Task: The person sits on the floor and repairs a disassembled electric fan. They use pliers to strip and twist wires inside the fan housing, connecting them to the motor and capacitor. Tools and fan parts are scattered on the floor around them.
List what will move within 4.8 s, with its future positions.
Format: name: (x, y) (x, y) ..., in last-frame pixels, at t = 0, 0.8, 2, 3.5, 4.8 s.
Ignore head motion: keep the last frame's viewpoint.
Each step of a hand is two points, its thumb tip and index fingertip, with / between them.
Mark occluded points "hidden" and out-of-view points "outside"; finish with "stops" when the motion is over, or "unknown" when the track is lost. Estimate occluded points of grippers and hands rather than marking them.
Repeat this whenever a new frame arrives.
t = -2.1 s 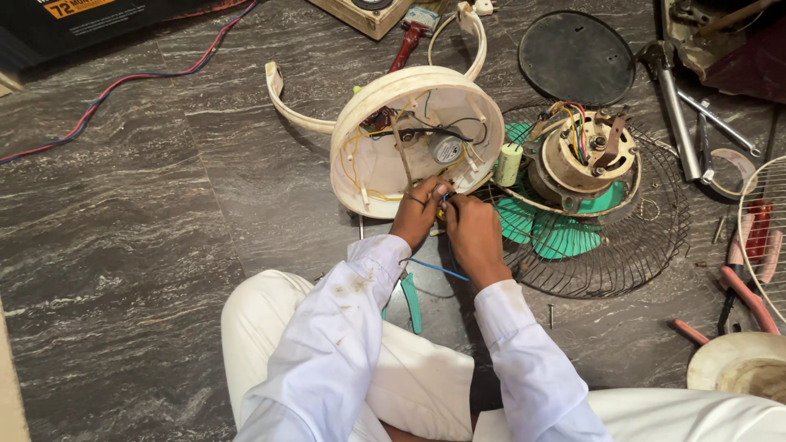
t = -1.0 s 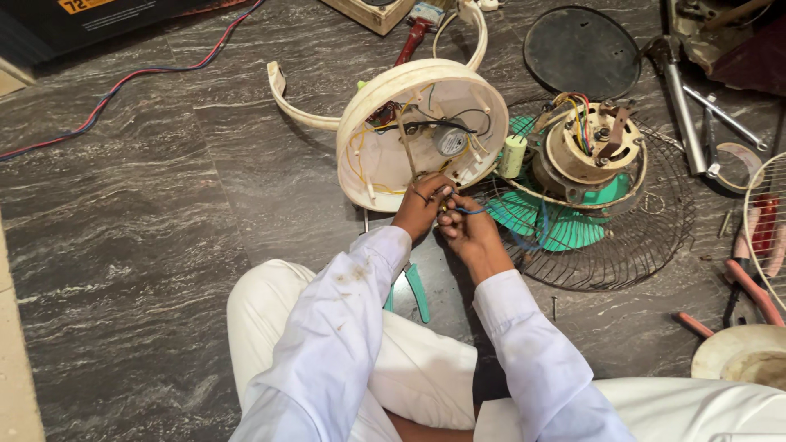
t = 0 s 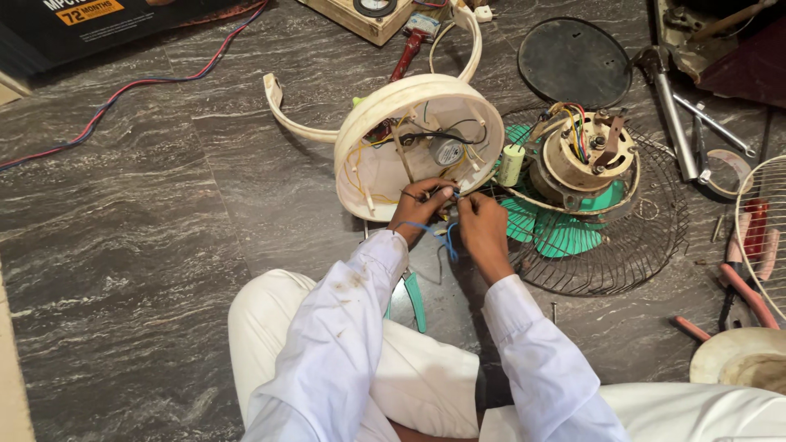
short blue wire: (442, 235) (440, 255) (425, 250) (445, 265) (443, 270)
right hand: (463, 195)/(466, 206) (459, 207)/(463, 210) (451, 201)/(450, 215) (450, 199)/(455, 209) (446, 206)/(443, 215)

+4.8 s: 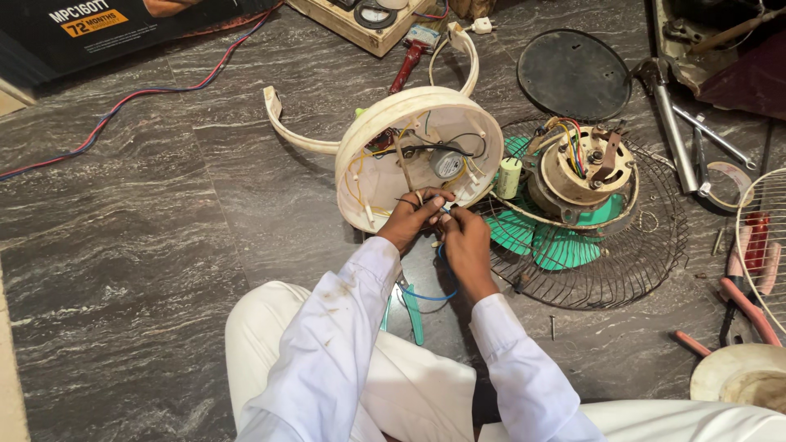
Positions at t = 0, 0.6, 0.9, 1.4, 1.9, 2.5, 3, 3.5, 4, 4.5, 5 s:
short blue wire: (442, 280) (435, 284) (437, 284) (435, 289) (435, 300) (435, 285) (429, 305) (442, 271) (436, 297) (437, 272) (437, 275)
right hand: (446, 216)/(443, 224) (442, 216)/(481, 179) (445, 212)/(493, 172) (449, 207)/(457, 217) (452, 210)/(455, 217) (447, 209)/(446, 215) (442, 213)/(447, 224) (447, 207)/(438, 217) (443, 220)/(451, 216) (448, 215)/(442, 223) (443, 220)/(437, 225)

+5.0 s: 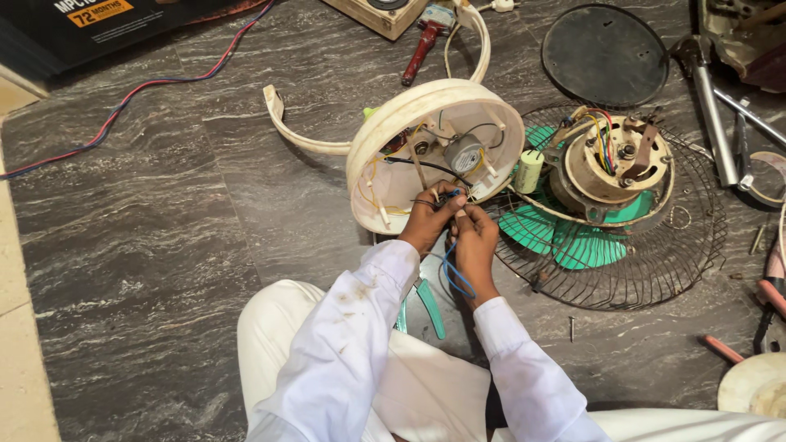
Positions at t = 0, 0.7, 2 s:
round cream fan housing: (435, 153) (434, 151) (436, 135)
short blue wire: (452, 266) (454, 299) (483, 183)
left hand: (463, 199)/(461, 199) (457, 194)/(458, 194) (481, 198)/(481, 205)
right hand: (459, 210)/(452, 216) (458, 205)/(452, 205) (500, 188)/(502, 186)

